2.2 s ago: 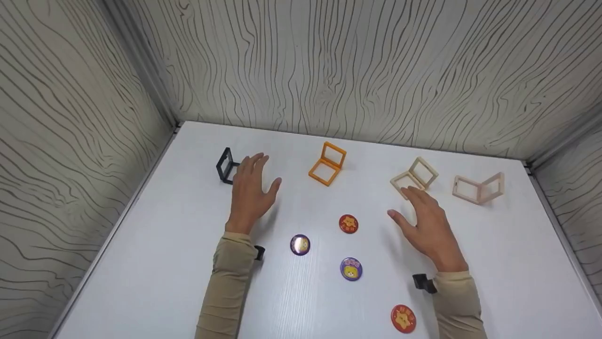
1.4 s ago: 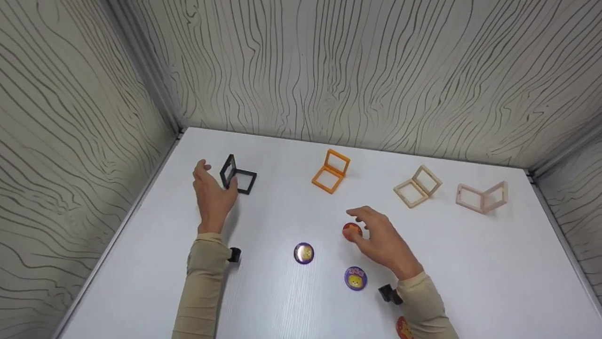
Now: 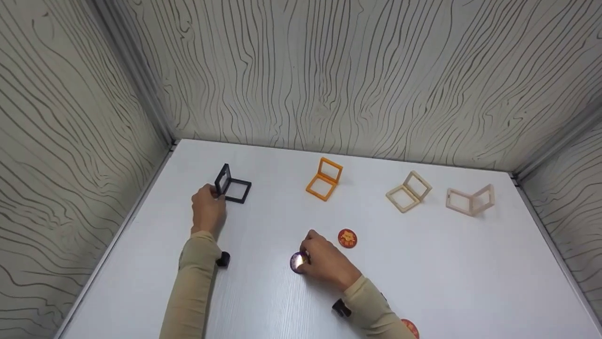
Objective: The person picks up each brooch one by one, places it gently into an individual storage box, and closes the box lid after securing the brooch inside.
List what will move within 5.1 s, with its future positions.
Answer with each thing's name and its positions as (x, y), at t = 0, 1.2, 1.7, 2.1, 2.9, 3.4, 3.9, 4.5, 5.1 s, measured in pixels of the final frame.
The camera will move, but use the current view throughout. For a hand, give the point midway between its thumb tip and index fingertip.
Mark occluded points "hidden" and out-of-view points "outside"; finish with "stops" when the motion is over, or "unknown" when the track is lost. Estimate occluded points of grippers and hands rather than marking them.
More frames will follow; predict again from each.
black hinged storage box: (231, 186) (239, 194) (249, 203) (258, 211) (273, 228) (283, 237) (291, 245) (295, 249) (295, 248)
left hand: (230, 202) (235, 206) (245, 213) (254, 219) (269, 232) (280, 240) (285, 248) stops
right hand: (307, 269) (309, 266) (311, 265) (312, 263) (316, 258) (317, 255) (315, 254) stops

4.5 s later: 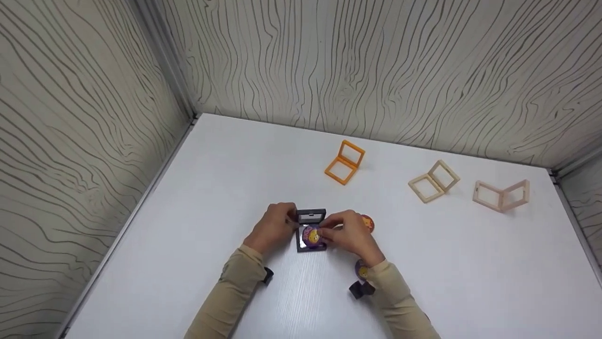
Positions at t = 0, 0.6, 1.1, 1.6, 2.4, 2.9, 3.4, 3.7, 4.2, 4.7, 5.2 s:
left hand: (303, 231) (302, 230) (303, 229) (307, 233) (309, 244) (307, 245) (308, 244) (308, 245) stops
right hand: (326, 238) (326, 237) (327, 237) (331, 236) (327, 218) (327, 228) (325, 244) (324, 249) (324, 252) stops

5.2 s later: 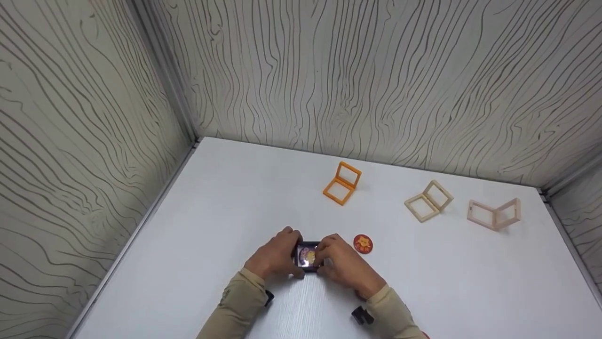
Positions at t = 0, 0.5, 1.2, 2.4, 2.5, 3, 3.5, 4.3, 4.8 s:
left hand: (310, 269) (309, 269) (308, 268) (307, 261) (306, 256) (314, 243) (341, 256) (377, 273) (380, 272)
right hand: (324, 275) (324, 276) (323, 275) (407, 257) (421, 256) (462, 254) (481, 253) (499, 233) unknown

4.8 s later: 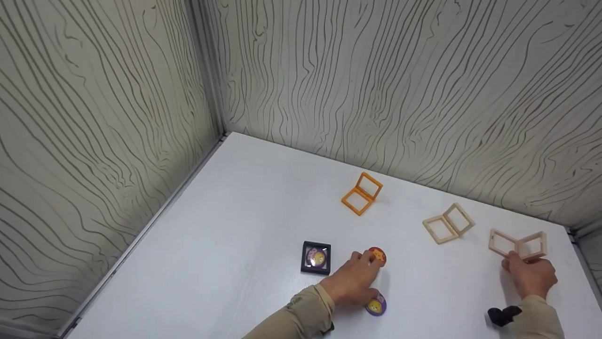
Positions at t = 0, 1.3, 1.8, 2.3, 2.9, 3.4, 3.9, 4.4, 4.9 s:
red round star brooch: (376, 256) (381, 263) (378, 265) (376, 266) (375, 264) (377, 265) (379, 266) (381, 264) (386, 267)
pale pink hinged storage box: hidden (516, 245) (514, 247) (510, 256) (481, 261) (445, 263) (418, 259) (408, 261) (401, 261)
left hand: (390, 288) (387, 273) (383, 270) (381, 271) (378, 268) (382, 267) (385, 268) (387, 266) (390, 268)

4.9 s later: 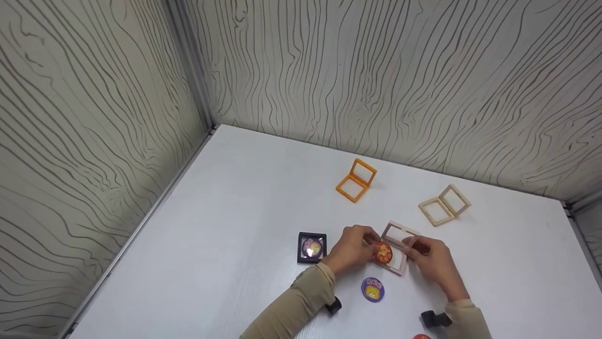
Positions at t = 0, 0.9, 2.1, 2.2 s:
left hand: (387, 254) (386, 255) (388, 267) (389, 267)
right hand: (411, 253) (399, 261) (403, 241) (406, 240)

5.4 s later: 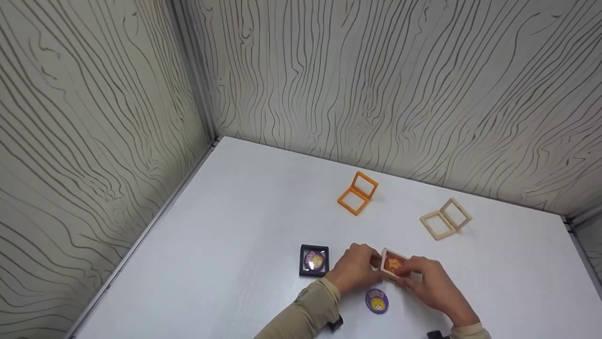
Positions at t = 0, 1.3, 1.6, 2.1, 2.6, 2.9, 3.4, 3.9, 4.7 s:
left hand: (392, 278) (390, 280) (390, 280) (388, 281) (385, 268) (373, 236) (359, 199) (358, 193) (356, 199)
right hand: (401, 285) (401, 287) (401, 288) (404, 284) (421, 286) (421, 308) outside outside outside

